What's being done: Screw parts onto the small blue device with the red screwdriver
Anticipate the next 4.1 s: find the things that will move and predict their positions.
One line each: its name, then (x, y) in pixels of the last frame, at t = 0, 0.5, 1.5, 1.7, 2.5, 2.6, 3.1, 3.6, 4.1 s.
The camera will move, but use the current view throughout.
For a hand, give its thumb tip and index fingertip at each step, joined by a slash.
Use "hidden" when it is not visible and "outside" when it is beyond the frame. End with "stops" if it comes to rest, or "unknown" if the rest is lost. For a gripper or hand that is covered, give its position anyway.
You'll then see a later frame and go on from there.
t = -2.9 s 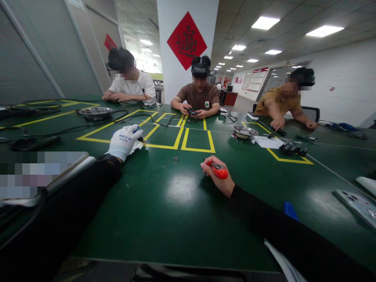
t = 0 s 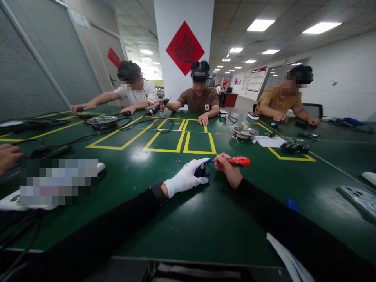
red and black screwdriver: (231, 161) (237, 160) (234, 158) (230, 157) (224, 155) (220, 155) (210, 158) stops
left hand: (208, 180)/(210, 159) (206, 180)/(207, 156) (207, 178)/(207, 159) (210, 180)/(207, 155) (171, 141)/(166, 146) (169, 141)/(165, 150) (174, 143)/(173, 153) (182, 158)/(178, 147) (182, 157)/(178, 149)
right hand: (218, 157)/(217, 162) (224, 156)/(229, 157) (221, 155)/(226, 154) (223, 153)/(222, 152) (223, 152)/(227, 150) (223, 152)/(224, 151) (216, 156)/(213, 154) (215, 156)/(212, 155) (219, 154)/(217, 155)

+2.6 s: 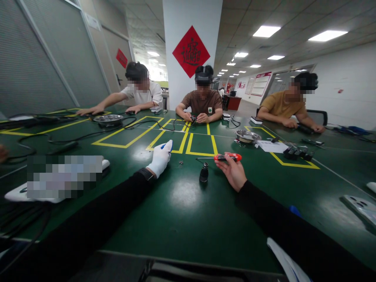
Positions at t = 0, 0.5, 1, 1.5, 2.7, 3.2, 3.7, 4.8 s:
red and black screwdriver: (223, 157) (213, 160) (213, 160) (215, 160) (218, 160) (221, 159) (219, 160) (217, 157)
left hand: (173, 141)/(169, 150) (177, 144)/(176, 153) (185, 159)/(181, 147) (184, 158)/(181, 149) (185, 159)/(183, 152) (190, 159)/(188, 160) (187, 150)/(190, 153) (208, 174)/(208, 186)
right hand: (225, 155)/(226, 154) (219, 158)/(216, 156) (218, 158)/(215, 157) (221, 156)/(219, 157) (225, 156)/(223, 157) (229, 155)/(227, 156) (217, 165)/(219, 159) (206, 184)/(207, 178)

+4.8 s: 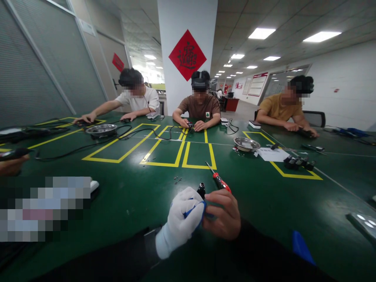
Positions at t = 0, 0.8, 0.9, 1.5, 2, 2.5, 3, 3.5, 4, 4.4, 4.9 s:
tiny metal screw: hidden (202, 204) (201, 203) (201, 196) (200, 189) (208, 197) (209, 202) (209, 193) (204, 196) stops
left hand: (203, 205)/(203, 218) (200, 197)/(199, 214) (200, 196)/(198, 213) (198, 191)/(199, 206) (197, 193)/(201, 200) (205, 202)/(208, 200) (206, 198)/(207, 201) (195, 191)/(197, 173) (203, 201)/(205, 180) stops
right hand: (201, 214)/(202, 211) (203, 207)/(202, 205) (203, 207)/(202, 206) (204, 200)/(200, 199) (206, 195)/(200, 195) (211, 199)/(207, 200) (210, 206)/(209, 204) (212, 195)/(210, 194) (208, 198)/(205, 198) stops

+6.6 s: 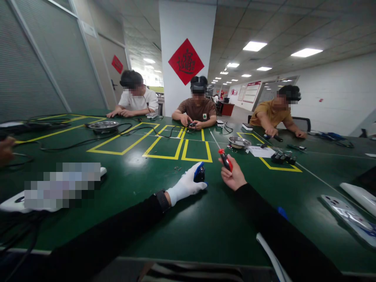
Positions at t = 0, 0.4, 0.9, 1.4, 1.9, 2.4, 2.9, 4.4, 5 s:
left hand: (207, 184)/(202, 162) (206, 183)/(204, 160) (206, 183)/(208, 166) (206, 185)/(208, 169) stops
right hand: (227, 155)/(223, 160) (228, 152)/(224, 156) (223, 156)/(218, 157) (221, 167)/(217, 164) (218, 168)/(214, 165) (217, 169)/(214, 165) (218, 169)/(214, 166) (216, 165)/(217, 160) (215, 170)/(213, 163)

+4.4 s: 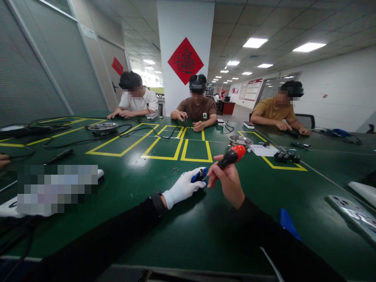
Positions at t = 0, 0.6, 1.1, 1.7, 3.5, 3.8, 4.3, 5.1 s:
red and black screwdriver: (226, 161) (224, 163) (225, 162) (227, 162) hidden (230, 164) stops
left hand: (205, 184)/(207, 170) (206, 186)/(208, 170) (206, 186)/(208, 172) (207, 186)/(208, 173) (206, 187)/(207, 175) (206, 187)/(207, 174) (206, 187)/(207, 173) (207, 184)/(207, 178)

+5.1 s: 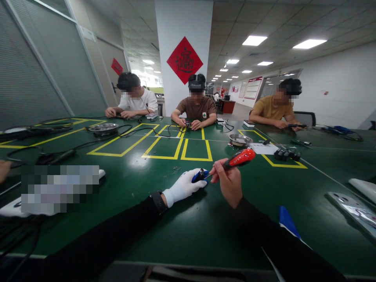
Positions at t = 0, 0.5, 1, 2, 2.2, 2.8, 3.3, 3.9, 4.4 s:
red and black screwdriver: (231, 163) (219, 156) (220, 158) (226, 166) (227, 166) (226, 159) (227, 160) (237, 165) (237, 166)
left hand: (207, 182)/(207, 176) (207, 182)/(205, 180) (207, 182)/(205, 179) (207, 185)/(206, 176) (207, 184)/(207, 177) (207, 182)/(206, 180) (207, 182)/(206, 180) (206, 185)/(202, 163) (201, 182)/(203, 165)
right hand: (217, 162)/(215, 167) (212, 165)/(213, 158) (212, 168)/(212, 156) (211, 171)/(210, 169) (212, 171)/(211, 169) (214, 167)/(216, 160) (217, 164)/(217, 157) (242, 158)/(234, 164) (241, 159)/(234, 166)

